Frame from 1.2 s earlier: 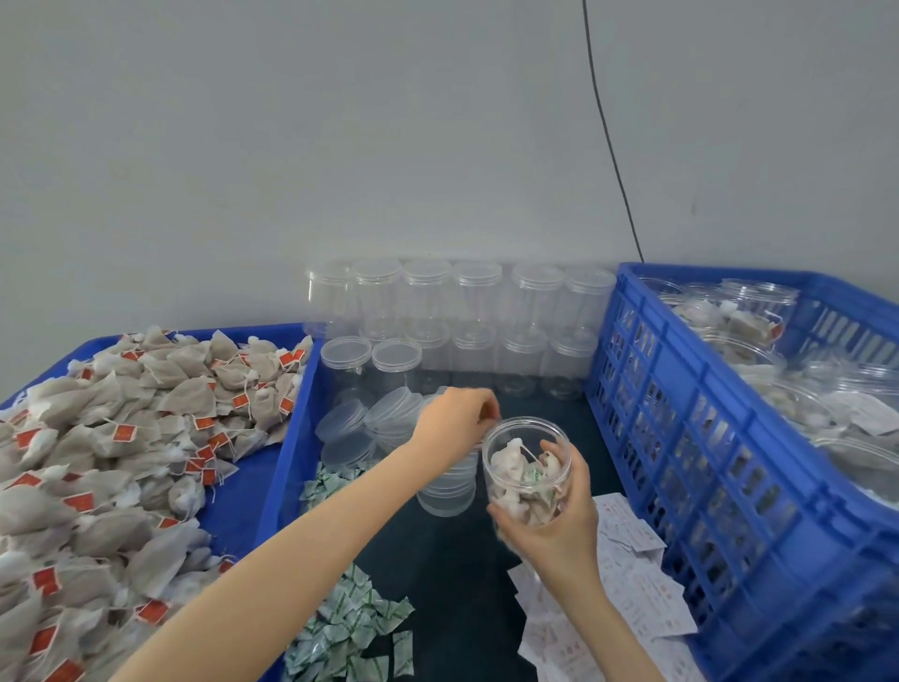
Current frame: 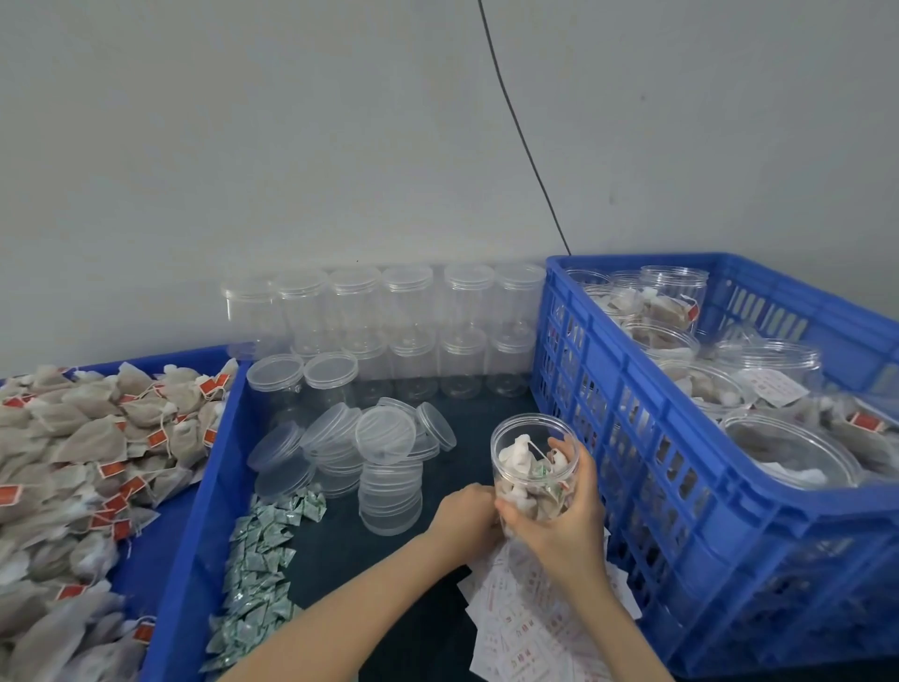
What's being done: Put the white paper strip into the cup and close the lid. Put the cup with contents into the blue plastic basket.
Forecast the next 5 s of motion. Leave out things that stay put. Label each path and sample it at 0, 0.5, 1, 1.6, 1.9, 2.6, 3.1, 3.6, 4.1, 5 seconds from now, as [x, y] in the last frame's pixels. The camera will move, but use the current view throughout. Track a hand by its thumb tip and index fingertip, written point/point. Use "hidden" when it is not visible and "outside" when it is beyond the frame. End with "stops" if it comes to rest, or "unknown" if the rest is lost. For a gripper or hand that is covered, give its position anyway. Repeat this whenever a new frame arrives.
clear plastic cup filled with tea bags: [534, 471] [545, 472] [529, 476] [513, 483] [508, 476] [448, 482] [460, 478] [551, 354] [693, 250] [744, 301]
white printed paper strip: hidden [492, 496] [504, 395] [505, 488] [508, 497] [466, 502] [478, 493] [577, 359] [723, 250] [762, 310]
left hand: [501, 515]/[494, 514] [501, 492]/[509, 491] [496, 399]/[506, 388] [497, 464]/[513, 475] [499, 456]/[503, 384] [462, 488]/[407, 389] [464, 483]/[413, 392] [485, 474]/[501, 456] [523, 444]/[543, 437] [519, 456]/[536, 454]
right hand: [493, 513]/[544, 440] [503, 511]/[558, 439] [490, 513]/[544, 444] [471, 525]/[522, 449] [469, 516]/[524, 433] [425, 467]/[452, 386] [444, 471]/[442, 402] [540, 320]/[539, 274] [701, 205]/[714, 165] [735, 278]/[746, 240]

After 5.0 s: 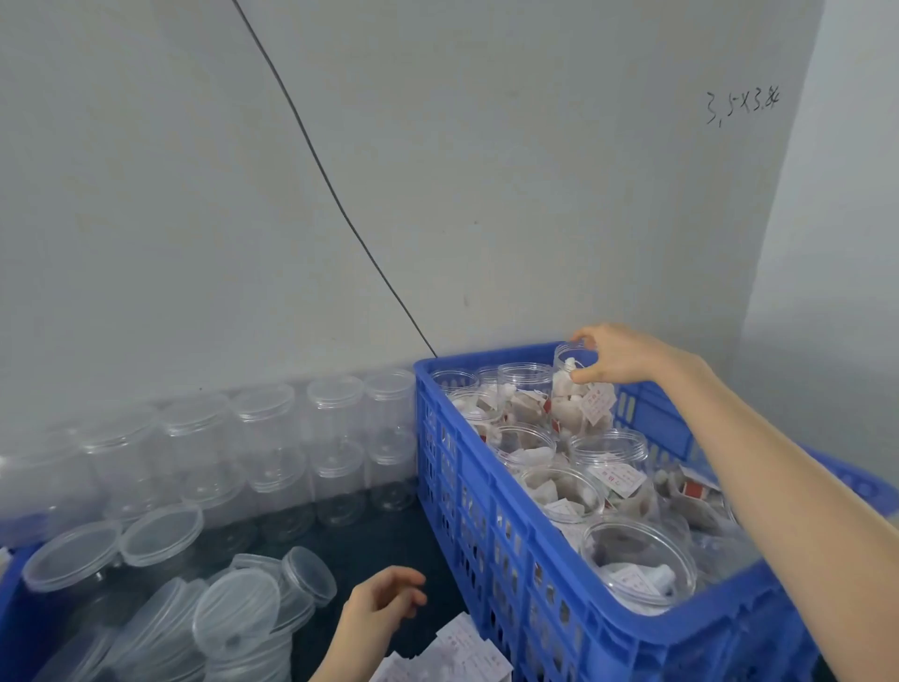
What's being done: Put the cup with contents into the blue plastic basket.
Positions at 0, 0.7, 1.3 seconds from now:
clear plastic cup filled with tea bags: [582, 395] [571, 406] [562, 410]
white printed paper strip: [597, 402] [584, 407] [579, 413]
left hand: [403, 600]/[421, 594] [396, 609]/[417, 601] [379, 603]/[398, 593]
right hand: [571, 377]/[573, 341] [553, 379]/[551, 354] [537, 400]/[548, 344]

